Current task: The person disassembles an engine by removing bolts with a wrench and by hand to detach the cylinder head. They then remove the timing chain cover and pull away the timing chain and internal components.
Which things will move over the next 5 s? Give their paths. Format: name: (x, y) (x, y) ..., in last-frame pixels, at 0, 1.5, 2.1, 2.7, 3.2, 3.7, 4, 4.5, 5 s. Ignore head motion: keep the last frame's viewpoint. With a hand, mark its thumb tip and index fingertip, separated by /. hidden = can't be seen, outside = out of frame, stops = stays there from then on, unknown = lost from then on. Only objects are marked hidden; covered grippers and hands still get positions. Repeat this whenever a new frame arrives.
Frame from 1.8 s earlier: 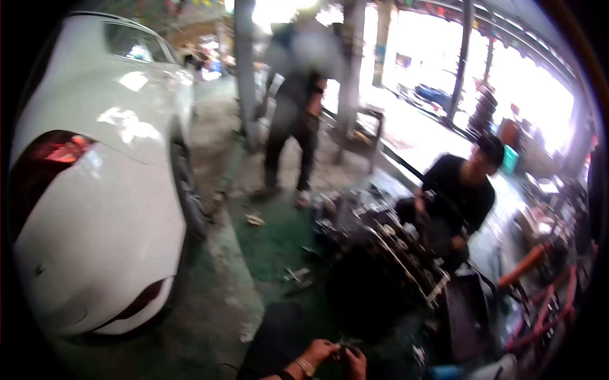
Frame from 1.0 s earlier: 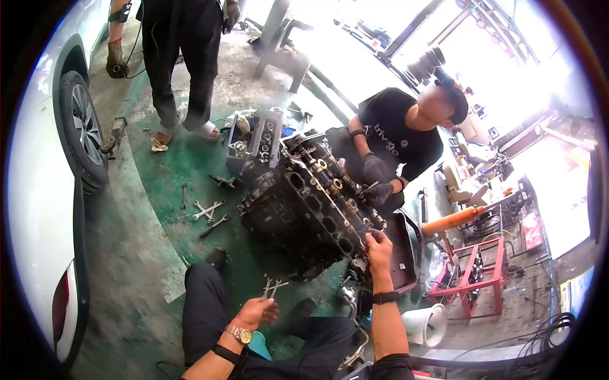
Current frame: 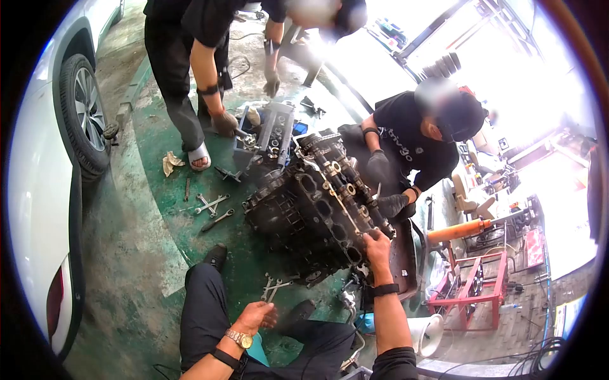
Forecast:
right hand: (366, 231)/(366, 230) (361, 225)/(367, 228) (360, 225)/(366, 227) (360, 225)/(366, 227) (360, 226)/(367, 225) (366, 226)/(371, 225) (368, 238)/(367, 241) (377, 273)/(375, 276) (391, 259)/(386, 264)

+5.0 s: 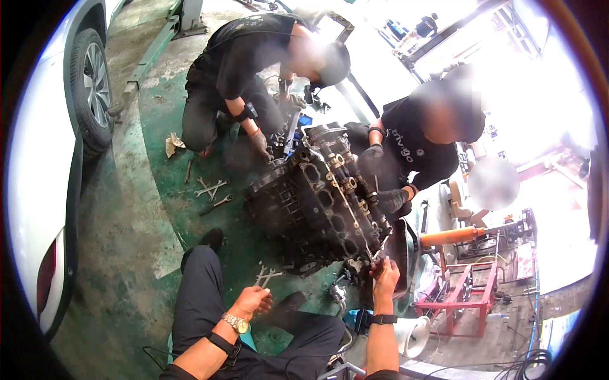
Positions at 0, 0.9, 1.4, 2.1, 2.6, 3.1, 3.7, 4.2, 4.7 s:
left hand: (267, 288)/(269, 294) (306, 203)/(305, 206) (349, 168)/(344, 167) (338, 162)/(338, 161) (335, 164)/(337, 161) stops
right hand: (387, 254)/(382, 258) (374, 203)/(371, 201) (377, 197)/(370, 200) (373, 203)/(371, 208) (372, 201)/(372, 208) (374, 204)/(372, 212) (374, 207)/(371, 213) (373, 200)/(372, 208) (370, 196)/(369, 204)

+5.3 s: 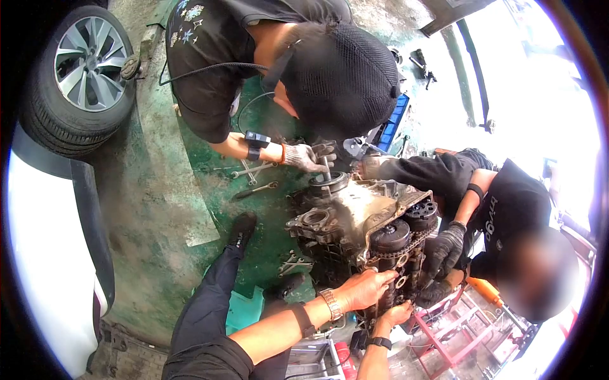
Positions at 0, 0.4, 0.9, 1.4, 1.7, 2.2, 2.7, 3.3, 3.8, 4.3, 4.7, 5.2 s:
right hand: (411, 298)/(408, 298) (410, 297)/(407, 295) (410, 297)/(407, 297) (410, 297)/(407, 296) (411, 298)/(405, 294) (411, 297)/(408, 296) (411, 297)/(406, 295) (411, 298)/(406, 297) (411, 297)/(406, 291) (411, 303)/(404, 306) (407, 310)/(403, 310) (409, 298)/(404, 300)

